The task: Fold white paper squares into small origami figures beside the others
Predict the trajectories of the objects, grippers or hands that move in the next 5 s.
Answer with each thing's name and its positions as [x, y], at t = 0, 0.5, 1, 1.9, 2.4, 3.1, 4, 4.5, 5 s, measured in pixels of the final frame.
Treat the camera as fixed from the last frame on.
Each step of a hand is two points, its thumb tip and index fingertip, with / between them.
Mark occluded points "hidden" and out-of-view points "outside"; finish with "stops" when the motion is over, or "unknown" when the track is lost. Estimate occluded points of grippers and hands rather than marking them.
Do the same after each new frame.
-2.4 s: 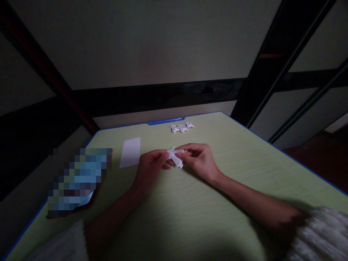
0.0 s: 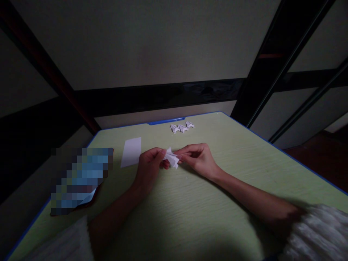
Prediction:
white origami figure: [172, 158] [173, 160] [172, 161] [174, 164] [174, 162] [172, 159] [172, 155] [173, 149] [173, 150]
left hand: [168, 151]/[169, 158] [171, 153]/[172, 159] [171, 155]/[171, 161] [175, 158]/[172, 164] [176, 157]/[176, 160] [171, 153]/[171, 159] [163, 146]/[169, 150] [174, 154]/[169, 150] [172, 156]/[172, 157]
right hand: [176, 157]/[173, 154] [181, 159]/[172, 161] [179, 159]/[175, 158] [174, 160]/[178, 167] [175, 157]/[180, 164] [175, 154]/[178, 161] [173, 158]/[179, 160] [175, 151]/[178, 155] [173, 157]/[177, 160]

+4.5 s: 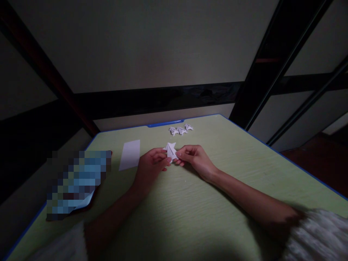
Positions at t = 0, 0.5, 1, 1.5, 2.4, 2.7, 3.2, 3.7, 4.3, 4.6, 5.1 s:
left hand: [172, 157]/[168, 153] [171, 160]/[170, 160] [171, 159]/[171, 158] [169, 155]/[167, 164] [169, 156]/[168, 165] [172, 159]/[172, 164] [173, 160]/[170, 168] [172, 161]/[172, 165] [171, 160]/[169, 162] stops
right hand: [173, 154]/[177, 158] [171, 160]/[176, 163] [175, 156]/[176, 162] [174, 163]/[172, 158] [171, 162]/[173, 159] [170, 162]/[176, 157] [173, 156]/[175, 159] [174, 164]/[180, 169] [174, 160]/[176, 159] stops

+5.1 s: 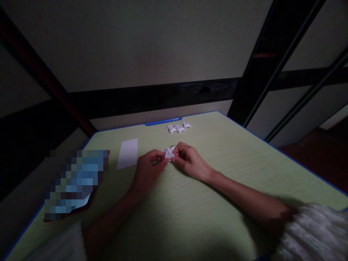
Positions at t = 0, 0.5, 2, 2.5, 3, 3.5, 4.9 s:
white origami figure: [169, 153] [169, 154] [173, 145] [173, 144] [173, 143] [170, 135] [170, 135]
right hand: [173, 159]/[174, 159] [172, 160]/[176, 161] [169, 166]/[173, 155] [168, 163]/[174, 153] [171, 160]/[178, 156] [172, 162]/[172, 154] [173, 162]/[173, 158]

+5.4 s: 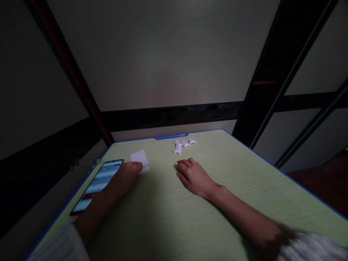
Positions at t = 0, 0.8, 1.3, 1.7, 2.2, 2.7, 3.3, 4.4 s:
white paper sheet: [140, 160] [140, 169] [141, 166] [137, 164] [163, 160] [169, 157] [172, 182] [162, 171]
white paper sheet: [144, 169] [136, 165] stops
left hand: [140, 167]/[142, 174] [149, 170]/[155, 166] [154, 173]/[156, 171] [143, 170]/[148, 171] [157, 174]/[162, 174] [164, 166]/[164, 172] [172, 171]/[171, 177] [161, 164]/[160, 171]
right hand: [179, 174]/[178, 171] [178, 174]/[178, 172] [179, 175]/[177, 172] [178, 175]/[177, 172] [179, 174]/[176, 171] [173, 172]/[172, 170] [170, 181]/[178, 189] [177, 179]/[172, 180]

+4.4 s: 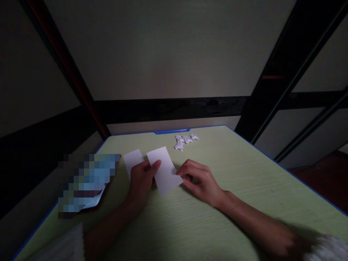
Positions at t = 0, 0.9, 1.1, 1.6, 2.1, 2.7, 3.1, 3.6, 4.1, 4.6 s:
white paper sheet: [165, 170] [178, 169] [178, 169] [178, 169] [178, 170] [178, 170] [178, 171] [178, 171] [178, 172] [180, 177]
left hand: [162, 161]/[160, 169] [174, 168]/[176, 169] [175, 170]/[177, 170] [174, 170]/[177, 171] [174, 170]/[176, 174] [174, 170]/[175, 177] [174, 170]/[173, 178] [174, 171]/[173, 178] [174, 171]/[172, 181] [179, 180]/[180, 180]
right hand: [180, 179]/[175, 179] [181, 165]/[185, 168] [182, 164]/[186, 168] [182, 163]/[187, 169] [182, 163]/[188, 169] [182, 163]/[187, 169] [182, 163]/[187, 169] [181, 165]/[187, 169] [181, 165]/[187, 169] [181, 165]/[189, 158]

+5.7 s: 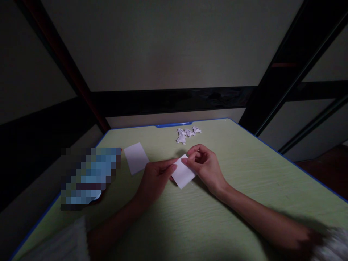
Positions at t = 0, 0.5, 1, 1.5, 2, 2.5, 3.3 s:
white paper sheet: [183, 172] [177, 159] [179, 159] [179, 158] [178, 159] [186, 185] [189, 192]
left hand: [178, 166]/[181, 158] [171, 158]/[168, 150] [179, 165]/[178, 165] [178, 163]/[177, 163] [180, 164]/[180, 166] [182, 171]/[177, 180] [181, 173]/[175, 184]
right hand: [182, 162]/[189, 154] [181, 160]/[189, 149] [189, 151]/[191, 148] [183, 155]/[187, 160] [188, 153]/[193, 161] [181, 163]/[189, 172] [181, 165]/[189, 175]

